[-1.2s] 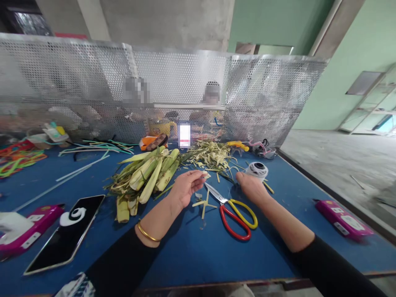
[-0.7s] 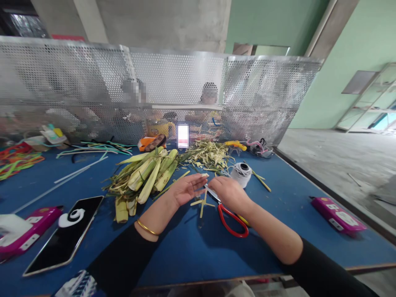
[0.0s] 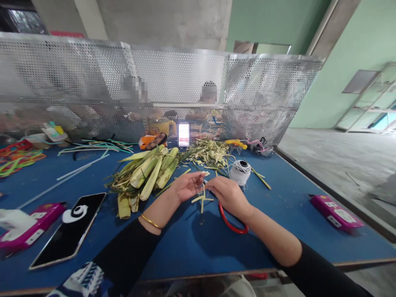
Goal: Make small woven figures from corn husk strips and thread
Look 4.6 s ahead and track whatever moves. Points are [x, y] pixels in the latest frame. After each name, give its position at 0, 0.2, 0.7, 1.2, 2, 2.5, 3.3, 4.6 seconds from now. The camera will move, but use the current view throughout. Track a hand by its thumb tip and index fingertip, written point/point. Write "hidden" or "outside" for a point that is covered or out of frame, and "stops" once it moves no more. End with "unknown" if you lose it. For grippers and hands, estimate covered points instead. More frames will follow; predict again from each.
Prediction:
scissors with red and yellow handles: [228, 213] [228, 213] [228, 213] [228, 213] [232, 205] [243, 202] [237, 206] [237, 205]
white thread spool: [240, 172] [240, 172] [240, 172] [240, 174] [250, 171] stops
length of thin white thread: [204, 181] [207, 170] [198, 180] [198, 172] [198, 171] [198, 170] hidden [206, 172]
left hand: [201, 173]/[202, 172] [198, 171]/[199, 170] [198, 168]/[198, 169] [192, 166]/[190, 166] stops
right hand: [210, 186]/[206, 190] [214, 169]/[209, 173] [196, 198]/[195, 204] [235, 168]/[245, 166] [241, 213]/[230, 195] [237, 199]/[238, 202] [238, 196]/[246, 194] [209, 175]/[210, 178]

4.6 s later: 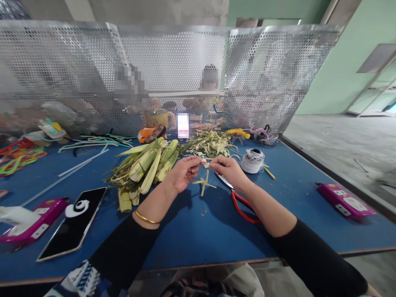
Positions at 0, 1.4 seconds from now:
right hand: [209, 166]/[210, 170] [229, 164]/[224, 166]

